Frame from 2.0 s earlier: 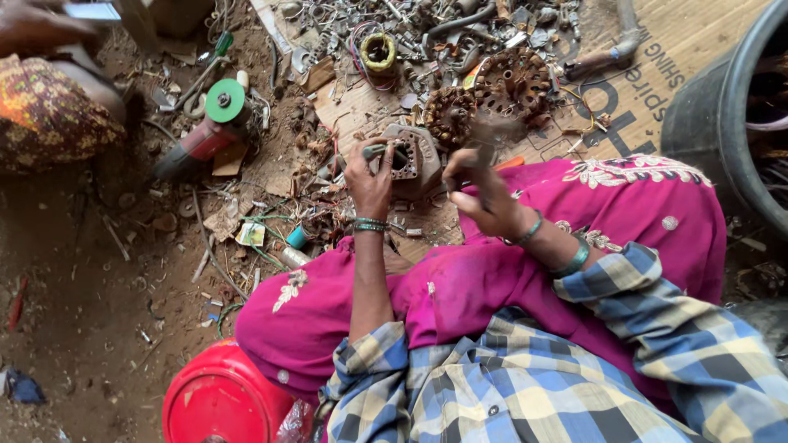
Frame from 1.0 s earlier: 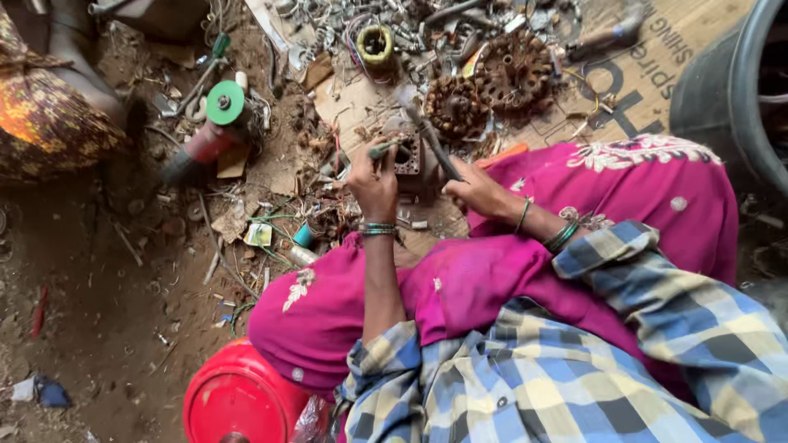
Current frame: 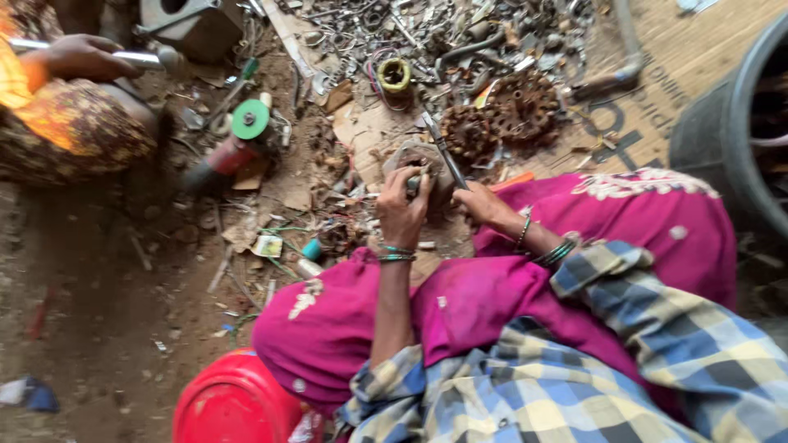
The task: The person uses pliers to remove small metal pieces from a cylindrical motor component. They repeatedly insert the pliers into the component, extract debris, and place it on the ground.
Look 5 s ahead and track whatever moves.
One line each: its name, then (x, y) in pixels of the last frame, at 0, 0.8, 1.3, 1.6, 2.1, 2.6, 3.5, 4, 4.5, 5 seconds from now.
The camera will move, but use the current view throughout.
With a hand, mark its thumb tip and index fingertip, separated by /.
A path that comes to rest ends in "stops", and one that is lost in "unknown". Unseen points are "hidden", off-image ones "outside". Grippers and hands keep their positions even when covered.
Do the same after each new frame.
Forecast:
metal pliers: (440, 145) (453, 132) (491, 135) (493, 143) (490, 140) (490, 137) (489, 148) stops
green-handled chisel: (414, 182) (349, 180) (392, 136) hidden hidden hidden hidden (362, 148) (375, 168) (376, 170)
square motor stator: (419, 166) (427, 110) (410, 98) (410, 98) (410, 98) (401, 86) (426, 155) (419, 157) stops
left hand: (415, 169)/(410, 163) (350, 166)/(345, 159) (401, 138)/(392, 135) (395, 113)/(389, 70) (392, 111)/(401, 82) (395, 108)/(379, 72) (429, 174)/(401, 141) (378, 149)/(368, 148) (391, 167)/(379, 157) (394, 169)/(380, 161)
right hand: (452, 192)/(453, 187) (462, 180)/(461, 186) (475, 171)/(471, 180) (473, 163)/(469, 171) (469, 164)/(466, 172) (468, 163)/(464, 170) (471, 168)/(467, 172) stops

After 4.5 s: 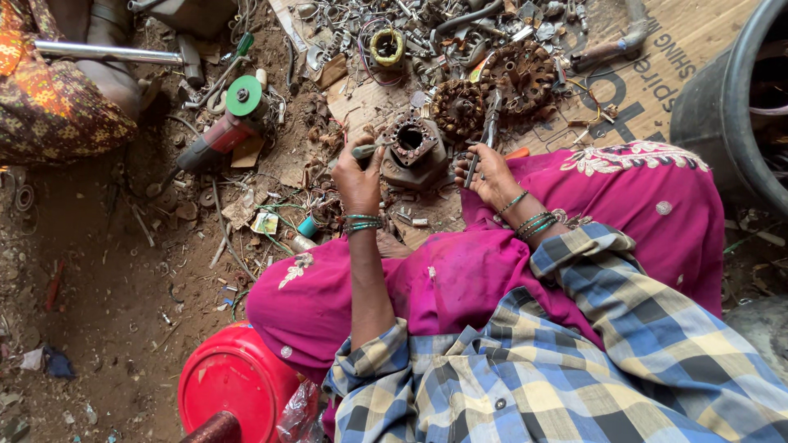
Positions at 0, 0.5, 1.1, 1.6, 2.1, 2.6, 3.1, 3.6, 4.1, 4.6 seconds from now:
metal pliers: (488, 133) (488, 131) (490, 129) (492, 122) (436, 127) (438, 139) (437, 144) (439, 141) (642, 133) (662, 185)
green-handled chisel: (367, 150) (368, 152) (384, 151) (396, 143) (415, 137) (414, 143) (409, 144) (414, 140) (417, 138) (405, 139)
left hand: (383, 149)/(372, 139) (386, 151)/(372, 143) (402, 148)/(388, 143) (409, 141)/(401, 143) (423, 144)/(413, 136) (420, 149)/(413, 136) (421, 146)/(413, 134) (422, 147)/(415, 137) (424, 146)/(414, 137) (417, 144)/(406, 139)
right hand: (471, 148)/(469, 155) (471, 148)/(470, 155) (473, 145)/(470, 154) (473, 143)/(477, 153) (463, 172)/(482, 142) (467, 181)/(482, 153) (468, 174)/(491, 147) (484, 170)/(500, 139) (485, 164)/(498, 126) (486, 162)/(511, 157)

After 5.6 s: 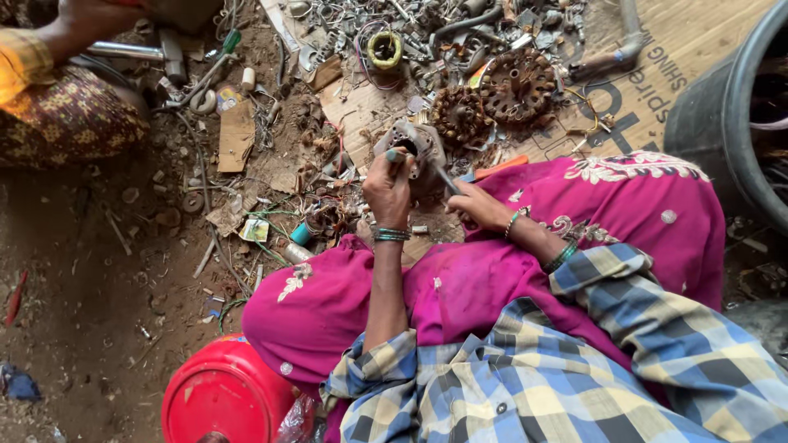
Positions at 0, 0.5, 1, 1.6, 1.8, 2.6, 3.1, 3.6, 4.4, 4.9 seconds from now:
metal pliers: (437, 170) (431, 173) (442, 161) (446, 163) (446, 163) (644, 137) (697, 157) (674, 135) (428, 161) (425, 146)
green-handled chisel: (394, 156) (371, 158) (392, 156) (392, 156) (393, 157) (415, 152) (414, 156) (414, 163) (408, 173) (409, 163)
square motor stator: (408, 146) (412, 163) (410, 151) (410, 151) (410, 151) (406, 149) (404, 153) (405, 157) hidden hidden
left hand: (413, 159)/(406, 153) (391, 144)/(380, 137) (410, 162)/(396, 152) (409, 161)/(400, 156) (410, 163)/(399, 153) (420, 164)/(411, 153) (419, 165)/(412, 157) (414, 168)/(410, 159) (412, 165)/(408, 156) (411, 165)/(404, 153)
right hand: (450, 206)/(446, 195) (449, 205)/(452, 204) (451, 200)/(452, 205) (452, 204)/(455, 201) (452, 204)/(456, 202) (504, 191)/(527, 161) (532, 171)/(556, 149) (502, 178)/(538, 144) (468, 197)/(486, 169) (450, 192)/(471, 165)

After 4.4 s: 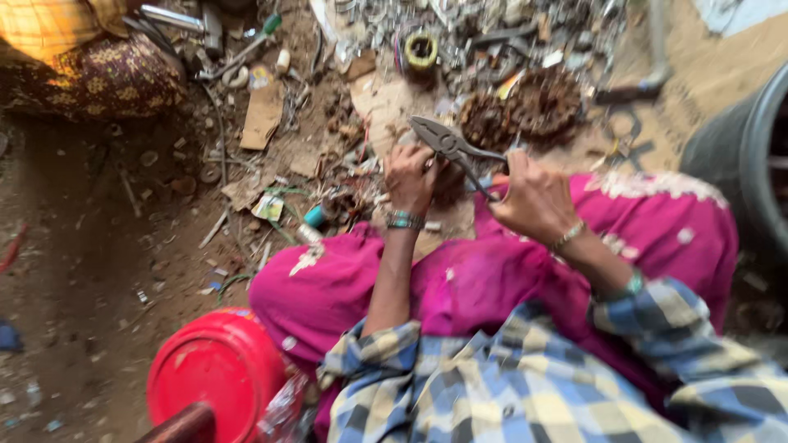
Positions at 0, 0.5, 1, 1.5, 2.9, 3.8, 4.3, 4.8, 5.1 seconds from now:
metal pliers: (456, 148) (455, 133) (450, 170) (475, 159) (709, 172) (475, 122) (562, 48) (551, 57) (715, 108)
green-handled chisel: (431, 160) (433, 150) (428, 152) (379, 145) (452, 131) stops
left hand: (435, 153)/(433, 143) (435, 152)/(430, 140) (440, 154)/(433, 144) (401, 136)/(384, 134) (456, 136)/(450, 123) stops
right hand: (491, 188)/(512, 163) (473, 181)/(498, 157) (464, 200)/(462, 190) (471, 200)/(470, 188) (541, 180)/(569, 148) (520, 154)/(541, 136) (559, 118)/(605, 102) (558, 125)/(603, 102) (576, 137)/(607, 111)

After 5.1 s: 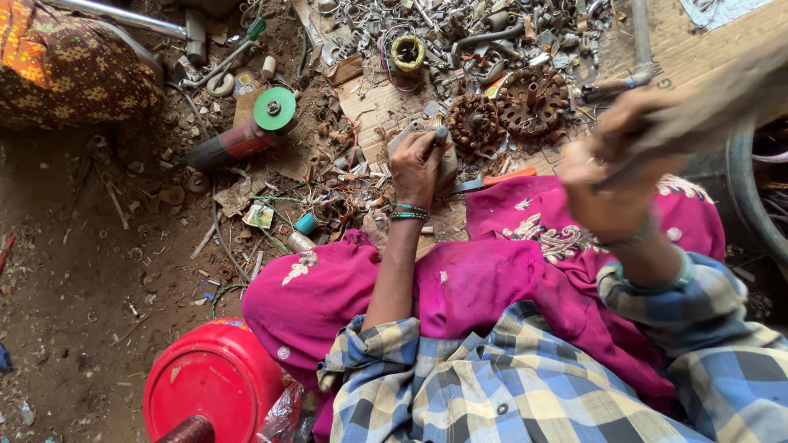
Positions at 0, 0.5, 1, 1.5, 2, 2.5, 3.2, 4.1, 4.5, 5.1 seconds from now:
metal pliers: (702, 117) (745, 168) (747, 142) (737, 128) (501, 112) (476, 153) (500, 126) (484, 124) (601, 121) (663, 114)
green-handled chisel: (440, 135) (443, 138) (444, 137) (445, 136) (423, 143) (418, 145) (412, 131) (420, 128) (442, 125) (439, 130)
square motor stator: (421, 135) (424, 137) (425, 137) (424, 136) (422, 138) (433, 140) (436, 147) stops
left hand: (446, 143)/(439, 130) (444, 142)/(439, 130) (444, 142)/(440, 131) (443, 145)/(439, 131) (431, 143)/(424, 136) (432, 147)/(420, 140) (428, 131)/(414, 124) (433, 131)/(421, 118) (447, 135)/(440, 120) (438, 136)/(432, 122)
right hand: (565, 145)/(595, 119) (565, 157)/(598, 113) (545, 138)/(585, 119) (545, 141)/(577, 126) (494, 166)/(513, 152) (474, 204)/(479, 192) (487, 181)/(488, 179) (479, 186)/(487, 178) (550, 168)/(583, 139) (555, 151)/(587, 147)

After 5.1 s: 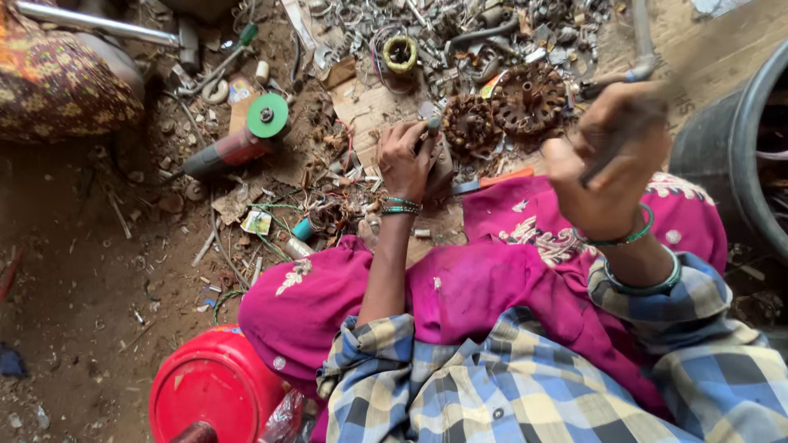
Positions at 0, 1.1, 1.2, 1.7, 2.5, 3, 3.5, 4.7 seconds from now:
metal pliers: (653, 105) (531, 92) (560, 90) (570, 153) (556, 147) stops
green-handled chisel: (431, 127) (379, 156) (383, 151) (380, 162) (390, 183) (369, 189) (415, 198) (381, 189)
square motor stator: (425, 144) (413, 192) (413, 192) (413, 192) (441, 205) (442, 218) (472, 197) (432, 200)
left hand: (431, 133)/(424, 119) (398, 149)/(380, 157) (400, 148)/(382, 156) (394, 157)/(387, 157) (394, 176)/(401, 168) (354, 173)/(376, 173) (394, 181)/(401, 179) (453, 234)/(417, 171)
right hand: (545, 146)/(576, 141) (501, 155)/(507, 153) (522, 143)/(525, 147) (539, 146)/(529, 151) (470, 186)/(431, 194) (431, 220)/(437, 191) (504, 173)/(460, 177) (473, 173)/(459, 205)

